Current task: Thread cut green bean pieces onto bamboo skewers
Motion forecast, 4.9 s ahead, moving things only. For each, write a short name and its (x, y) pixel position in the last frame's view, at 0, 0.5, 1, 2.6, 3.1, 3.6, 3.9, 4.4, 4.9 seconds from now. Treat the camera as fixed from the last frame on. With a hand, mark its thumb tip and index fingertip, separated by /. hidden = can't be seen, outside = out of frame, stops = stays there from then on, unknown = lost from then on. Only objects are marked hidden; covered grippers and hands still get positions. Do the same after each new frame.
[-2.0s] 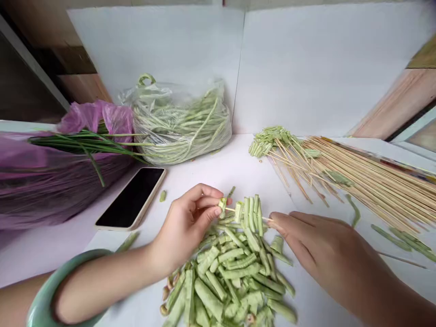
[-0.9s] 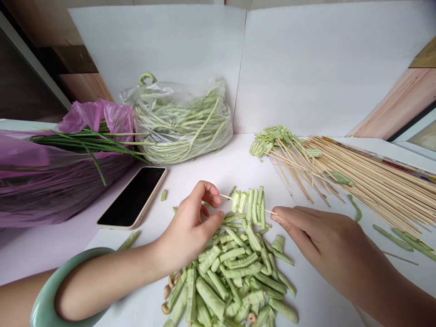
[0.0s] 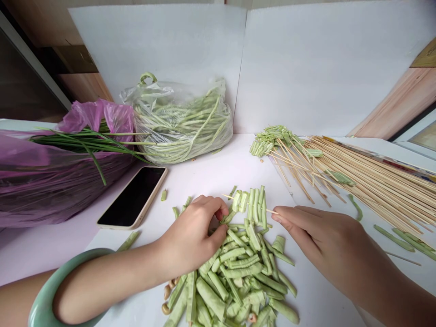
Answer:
bamboo skewer loaded with bean pieces: (271, 212) (271, 211) (292, 177) (314, 174) stops
bamboo skewer: hidden hidden hidden hidden hidden (401, 163) (421, 118) (394, 189) (327, 180)
short green bean piece: (236, 201) (236, 201) (273, 164) hidden hidden hidden hidden hidden hidden
left hand: (219, 226)/(228, 223) (217, 223)/(228, 224) (219, 226)/(230, 227) (220, 226)/(228, 230) (221, 224)/(231, 228) (221, 223)/(230, 223) (219, 224)/(229, 216) (223, 224)/(241, 225) (221, 221)/(224, 222)
right hand: (287, 219)/(281, 233) (287, 219)/(281, 233) (297, 183)/(290, 168) (356, 171)/(360, 172) unknown

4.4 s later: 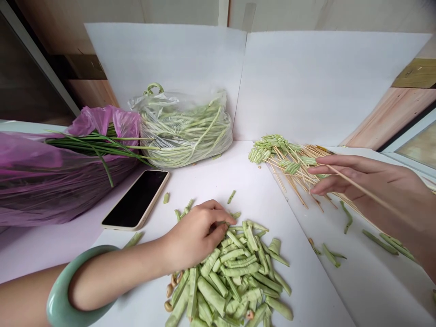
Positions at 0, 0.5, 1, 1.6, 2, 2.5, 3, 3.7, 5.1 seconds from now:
bamboo skewer: (371, 195) (316, 186) (304, 188) (306, 215) (301, 221) (301, 222) (299, 224) (299, 231) (302, 236)
cut green bean piece: (233, 217) (231, 217) (222, 213) (222, 202) (223, 206) (224, 206) (224, 208) (225, 212) (227, 216)
left hand: (224, 226)/(240, 227) (221, 223)/(224, 224) (223, 214)/(226, 216) (227, 202)/(225, 198) (228, 205)/(230, 207) (228, 205)/(231, 209) (229, 208)/(232, 201) (231, 212)/(231, 202) (236, 217)/(229, 221)
right hand: (330, 172)/(320, 165) (354, 167)/(334, 197) (346, 167)/(292, 178) (307, 206)/(294, 217) (306, 216)/(289, 227) (306, 218)/(289, 228) (299, 223)/(288, 235) (300, 231)/(288, 244) (293, 236)/(284, 252)

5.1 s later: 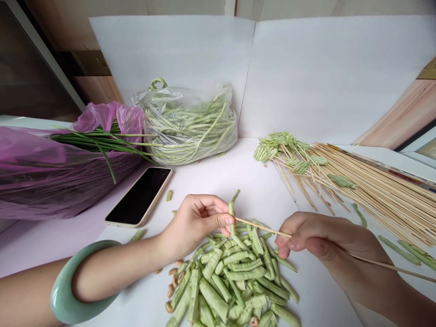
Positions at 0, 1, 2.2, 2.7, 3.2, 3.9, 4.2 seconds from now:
bamboo skewer: (317, 244) (305, 256) (310, 233) (307, 236) (309, 237) stops
cut green bean piece: (232, 218) (242, 230) (262, 217) (256, 217) stops
left hand: (241, 220)/(234, 223) (246, 236)/(245, 231) (230, 201)/(228, 204) (233, 202)/(231, 204) stops
right hand: (306, 243)/(294, 260) (295, 258)/(282, 270) (321, 229)/(305, 246) (309, 232)/(298, 249) (312, 238)/(302, 253) stops

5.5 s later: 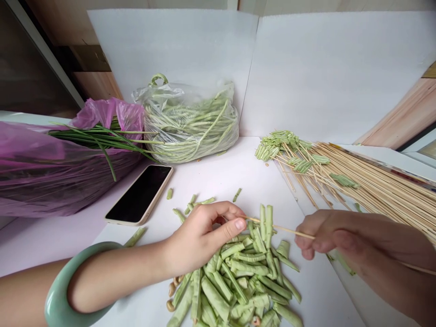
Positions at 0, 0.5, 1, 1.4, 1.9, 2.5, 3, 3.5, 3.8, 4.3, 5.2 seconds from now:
bamboo skewer: (327, 241) (330, 235) (328, 237) (327, 236) (327, 237) (320, 237) (319, 235) (317, 237) (318, 239) (316, 243) (303, 195)
cut green bean piece: (269, 225) (274, 220) (273, 222) (272, 222) (271, 222) (260, 217) (260, 216) (259, 216) (258, 218) (257, 222) (241, 194)
cut green bean piece: (263, 223) (268, 218) (266, 219) (265, 220) (265, 220) (254, 215) (254, 213) (253, 213) (253, 215) (251, 219) (237, 192)
cut green bean piece: hidden hidden hidden hidden (221, 212) (233, 200) (232, 200) (232, 199) (233, 202) (233, 207) (220, 193)
left hand: (248, 226)/(249, 228) (237, 239)/(251, 231) (232, 234)/(251, 235) (240, 240)/(254, 243) (233, 213)/(238, 219) (240, 211)/(235, 199) (240, 212)/(235, 199) (239, 212)/(234, 199) (240, 216)/(234, 201) (243, 223)/(233, 208) (226, 193)/(222, 188)
right hand: (323, 234)/(317, 258) (330, 224)/(324, 252) (323, 223)/(321, 250) (320, 221)/(317, 251) (320, 223)/(319, 254) (301, 229)/(292, 227) (302, 230)/(307, 240) (290, 242)/(305, 242) (291, 240)/(305, 248) (287, 242)/(298, 250) (353, 186)/(337, 196)

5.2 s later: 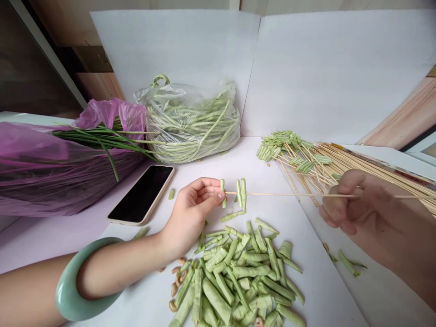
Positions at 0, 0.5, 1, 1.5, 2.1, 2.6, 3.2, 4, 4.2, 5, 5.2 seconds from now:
bamboo skewer: (307, 195) (300, 202) (300, 205) (303, 210) (308, 207) (315, 193) (322, 183) (304, 213) stops
cut green bean piece: (243, 194) (234, 201) (232, 202) (229, 204) (249, 197) (266, 182) (279, 174) (256, 213) (256, 213) (257, 213) (259, 210)
cut green bean piece: (239, 193) (230, 200) (228, 202) (225, 204) (243, 195) (260, 180) (273, 172) (250, 212) (251, 213) (251, 213) (253, 210)
cut green bean piece: (223, 193) (225, 200) (223, 202) (221, 204) (238, 194) (255, 180) (267, 171) (245, 212) (245, 213) (245, 213) (247, 210)
left hand: (228, 194)/(224, 189) (232, 200)/(223, 187) (235, 200)/(229, 201) (235, 202)/(223, 198) (216, 182)/(222, 180) (193, 170)/(235, 177) (194, 170)/(238, 173) (185, 170)/(238, 171) stops
right hand: (358, 187)/(341, 197) (338, 184)/(338, 207) (342, 188)/(328, 210) (340, 193)/(331, 218) (347, 194)/(331, 217) (382, 181)/(357, 203) (414, 173)/(376, 195) (368, 194)/(353, 221) (367, 194)/(351, 221) (366, 194)/(351, 219) (373, 191)/(353, 218)

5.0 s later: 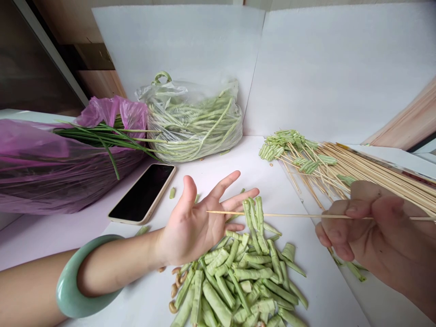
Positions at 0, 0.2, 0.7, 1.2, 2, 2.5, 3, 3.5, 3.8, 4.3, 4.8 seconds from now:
bamboo skewer: (310, 215) (311, 213) (323, 196) (326, 193) (316, 199) (314, 199) (313, 198) (315, 198) (315, 199) (317, 198) (318, 197)
cut green bean piece: (260, 214) (262, 212) (281, 193) (285, 189) (273, 195) (270, 194) (270, 194) (270, 193) (270, 194) (274, 193) (275, 195)
cut green bean piece: (253, 214) (256, 211) (274, 191) (278, 187) (267, 195) (264, 193) (265, 192) (265, 191) (264, 192) (268, 191) (270, 194)
cut green bean piece: (248, 214) (250, 211) (268, 190) (272, 186) (262, 194) (259, 192) (259, 192) (259, 190) (259, 192) (263, 191) (264, 193)
cut green bean piece: hidden hidden hidden (232, 228) (222, 183) (224, 182) (223, 183) (223, 183) (222, 189) (222, 188) (224, 192)
left hand: (189, 169)/(243, 171) (189, 169)/(243, 171) (235, 200)/(247, 207) (238, 234)/(246, 235) (214, 186)/(222, 181) (225, 186)/(225, 183) (223, 188)/(223, 189) (224, 188)/(222, 189) (227, 189)/(225, 189) (227, 189)/(223, 190) (230, 192)/(225, 194)
right hand: (378, 198)/(361, 223) (386, 194)/(363, 222) (401, 173)/(391, 203) (403, 172)/(389, 198) (368, 180)/(365, 202) (364, 183)/(357, 204) (372, 183)/(360, 208) (369, 184)/(367, 205) (365, 183)/(364, 205) (375, 183)/(381, 206) (375, 179)/(376, 202)

